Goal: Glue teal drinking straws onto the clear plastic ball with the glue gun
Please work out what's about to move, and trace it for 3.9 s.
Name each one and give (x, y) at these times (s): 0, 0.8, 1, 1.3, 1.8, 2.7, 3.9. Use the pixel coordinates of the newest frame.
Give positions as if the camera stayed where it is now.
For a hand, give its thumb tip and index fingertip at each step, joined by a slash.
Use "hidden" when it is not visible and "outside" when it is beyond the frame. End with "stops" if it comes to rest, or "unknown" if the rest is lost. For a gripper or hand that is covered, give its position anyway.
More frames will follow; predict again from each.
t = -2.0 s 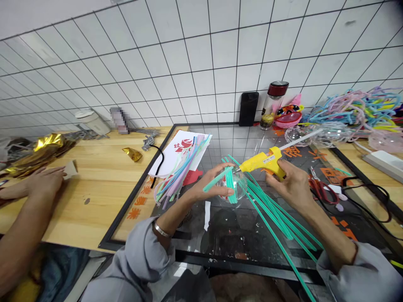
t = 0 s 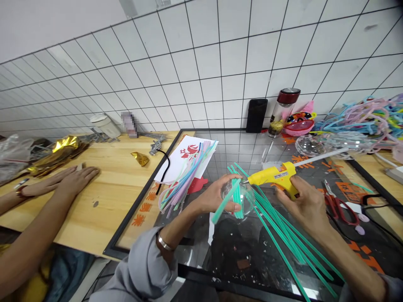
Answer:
yellow hot glue gun: (277, 174) (287, 170) (287, 171) (284, 173) stops
teal straw: (224, 204) (222, 191) (228, 198) (225, 195) (270, 230) (281, 232) (279, 230)
right hand: (277, 188)/(287, 195) (282, 178)/(292, 185) (283, 179)/(291, 181) (278, 179)/(286, 173) (250, 200)/(241, 201) (255, 205)/(245, 204) (253, 205)/(243, 204)

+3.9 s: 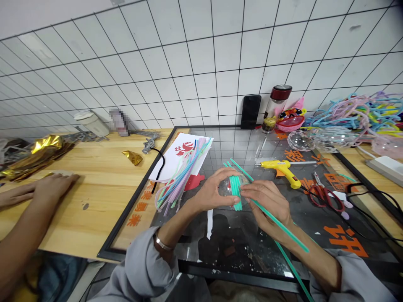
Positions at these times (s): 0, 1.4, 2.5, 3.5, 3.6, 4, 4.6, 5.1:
yellow hot glue gun: (280, 167) (280, 167) (281, 160) (269, 166) stops
teal straw: (275, 220) (249, 223) hidden (233, 183) stops
left hand: (239, 201)/(241, 177) (241, 209)/(241, 177) unknown
right hand: (250, 198)/(240, 197) (248, 199)/(239, 192) (279, 168)/(287, 167) (267, 178)/(275, 180) stops

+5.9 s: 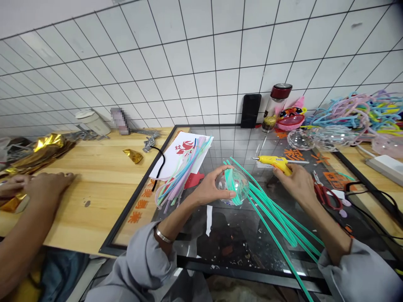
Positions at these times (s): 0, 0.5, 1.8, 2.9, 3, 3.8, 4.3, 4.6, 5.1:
teal straw: (231, 181) (235, 182) (261, 198) (256, 201) stops
left hand: (235, 196)/(234, 170) (236, 198)/(235, 170) (236, 196)/(234, 169) (236, 196)/(235, 169) (236, 196)/(235, 170) (238, 195)/(236, 170) (238, 195)/(236, 173) (239, 201)/(236, 173) (242, 214)/(238, 173)
right hand: (274, 168)/(281, 172) (261, 175)/(263, 158) (251, 194)/(242, 193) (248, 198)/(239, 198) stops

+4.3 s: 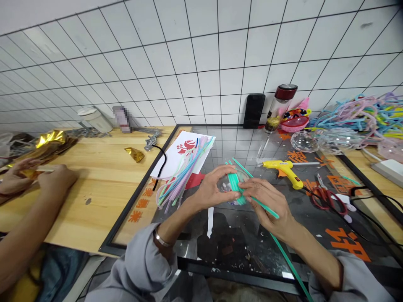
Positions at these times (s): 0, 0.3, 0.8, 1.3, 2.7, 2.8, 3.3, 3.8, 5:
clear plastic ball with teal bands: (234, 187) (234, 187) (235, 188) (235, 188) (228, 179) (226, 177) (229, 178) (229, 179) (235, 183)
teal straw: (259, 203) (259, 202) (259, 203) (258, 204) (203, 153) (202, 153) (207, 157) (212, 159) (213, 156)
left hand: (240, 197)/(239, 174) (241, 203)/(239, 174) (244, 216)/(241, 174) (242, 208)/(241, 174) (212, 174)/(230, 166) (210, 170)/(228, 165) (215, 168)/(227, 167) (216, 164)/(232, 169) (228, 178)/(230, 170)
right hand: (250, 199)/(242, 198) (250, 198)/(242, 198) (250, 200)/(241, 199) (249, 200)/(240, 200) (262, 177)/(253, 173) (261, 178)/(249, 174) (255, 182)/(243, 178) (251, 184)/(244, 182) (247, 191)/(239, 176)

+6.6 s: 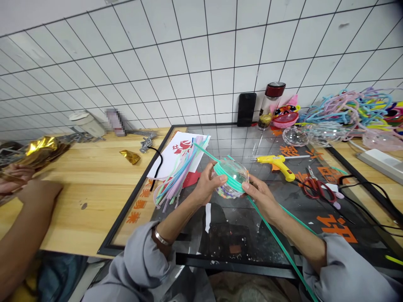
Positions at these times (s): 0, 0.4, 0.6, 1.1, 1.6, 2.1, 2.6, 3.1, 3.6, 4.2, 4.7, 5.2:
left hand: (227, 176)/(225, 166) (219, 169)/(225, 167) (216, 165)/(226, 167) (220, 166)/(231, 167) (219, 167)/(228, 169) (220, 167)/(232, 169) (220, 167)/(231, 169) (220, 168)/(230, 169) (219, 167)/(228, 170) (216, 162)/(229, 168) stops
right hand: (241, 183)/(232, 174) (252, 185)/(251, 166) (256, 184)/(240, 180) (251, 187)/(234, 184) (254, 192)/(240, 188) (253, 192)/(238, 185) (253, 192)/(240, 186) (252, 194)/(237, 187) (251, 198)/(243, 183) (243, 200)/(233, 184) (252, 195)/(244, 181) (246, 191)/(244, 191)

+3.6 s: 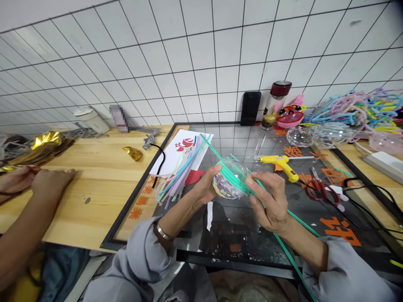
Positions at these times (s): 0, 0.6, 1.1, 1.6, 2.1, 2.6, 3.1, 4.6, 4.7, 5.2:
clear plastic ball with teal bands: (230, 179) (229, 176) (227, 176) (229, 176) (231, 178) (233, 178) (233, 178) (235, 187) (235, 188) (237, 192)
teal straw: (214, 152) (214, 154) (213, 153) (214, 153) (213, 152) (214, 151) (223, 160) (238, 196) (238, 199) (240, 215)
left hand: (223, 165)/(231, 168) (220, 160)/(232, 167) (218, 160)/(232, 167) (220, 160)/(231, 167) (223, 165)/(232, 167) (228, 171)/(231, 166) (237, 184)/(228, 163) (238, 206)/(244, 174) (238, 208)/(246, 174) (239, 215)/(250, 180)
right hand: (254, 197)/(247, 182) (246, 199)/(237, 183) (255, 195)/(248, 180) (249, 191)/(247, 191) (247, 192)/(249, 193) (246, 189)/(251, 195) (241, 189)/(252, 195) (237, 196)/(246, 179) (237, 196)/(246, 173) (255, 177)/(244, 173)

